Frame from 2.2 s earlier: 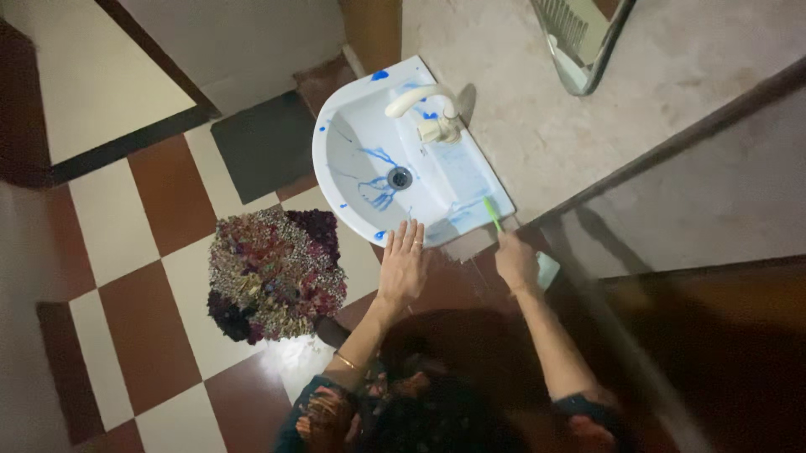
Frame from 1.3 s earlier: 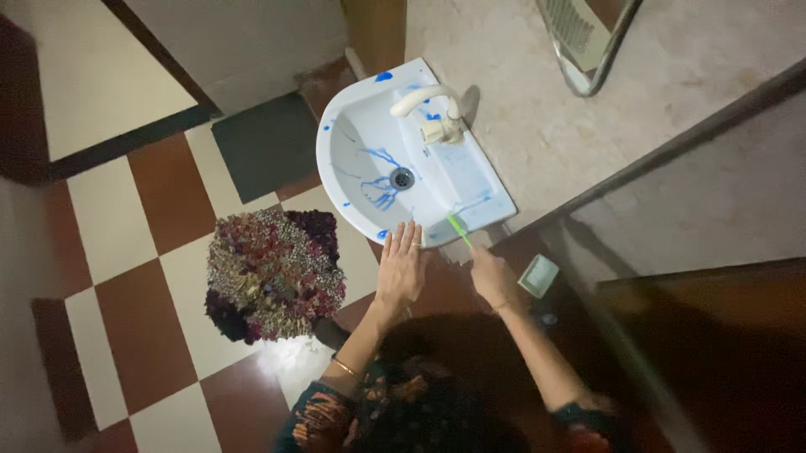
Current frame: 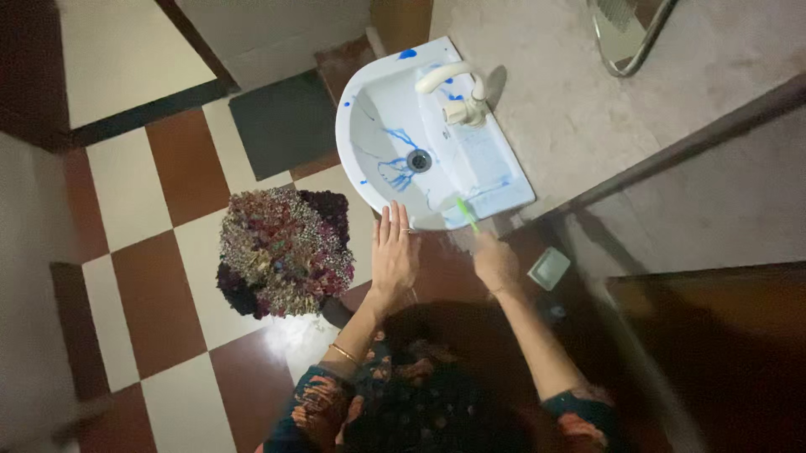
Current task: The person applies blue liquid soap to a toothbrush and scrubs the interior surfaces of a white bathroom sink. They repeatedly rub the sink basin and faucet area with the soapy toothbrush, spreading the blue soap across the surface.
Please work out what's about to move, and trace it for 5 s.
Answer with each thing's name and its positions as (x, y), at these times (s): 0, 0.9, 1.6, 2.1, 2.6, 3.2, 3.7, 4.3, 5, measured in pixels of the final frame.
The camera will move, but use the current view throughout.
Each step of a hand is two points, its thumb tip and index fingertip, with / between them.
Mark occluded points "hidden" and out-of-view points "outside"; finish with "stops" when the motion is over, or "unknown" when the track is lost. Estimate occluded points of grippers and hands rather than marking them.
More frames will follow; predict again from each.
green toothbrush: (469, 215) (442, 232) (442, 227) (435, 230) (431, 229) (430, 227) (432, 230) (457, 226) (458, 224)
right hand: (479, 246)/(478, 247) (459, 250)/(460, 257) (458, 251)/(457, 253) (447, 252)/(448, 257) (443, 248)/(445, 251) (442, 250)/(443, 254) (444, 251)/(445, 250) (471, 252)/(468, 250) (467, 253)/(463, 248)

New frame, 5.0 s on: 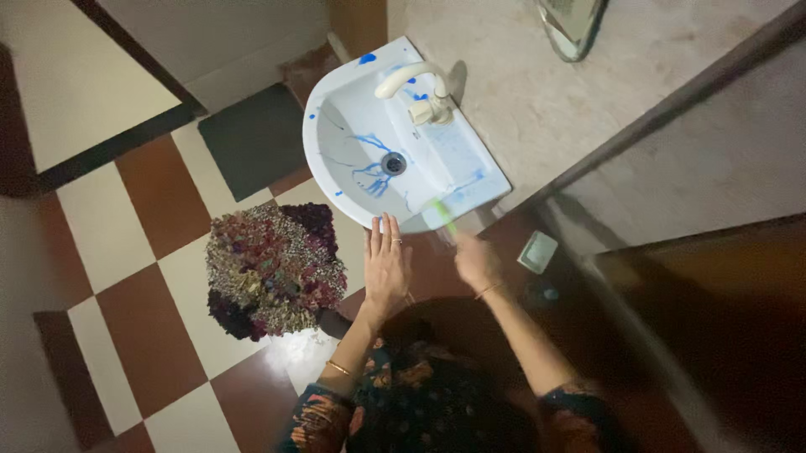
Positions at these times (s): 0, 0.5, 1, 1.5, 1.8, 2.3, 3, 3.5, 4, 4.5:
green toothbrush: (447, 219) (434, 229) (443, 232) (442, 230) (463, 214) (462, 210) (493, 206) (501, 192) (488, 197) (491, 194)
right hand: (460, 246)/(455, 242) (453, 249)/(453, 251) (458, 253)/(461, 260) (465, 260)/(458, 246) (476, 237)/(474, 238) (479, 242)/(475, 225) (500, 226)/(504, 231) (488, 208)/(512, 210) (490, 215)/(494, 219) (498, 214)/(494, 230)

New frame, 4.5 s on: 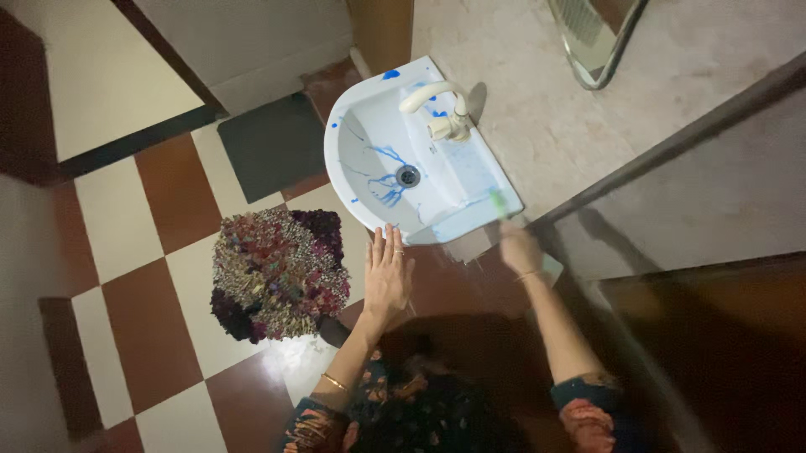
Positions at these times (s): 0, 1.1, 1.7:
green toothbrush: (501, 208) (446, 218) (436, 221)
left hand: (411, 259)/(392, 228) (409, 259)/(390, 229) (400, 265)/(379, 237)
right hand: (507, 228)/(502, 244) (462, 235)/(469, 247) (447, 236)/(453, 242)

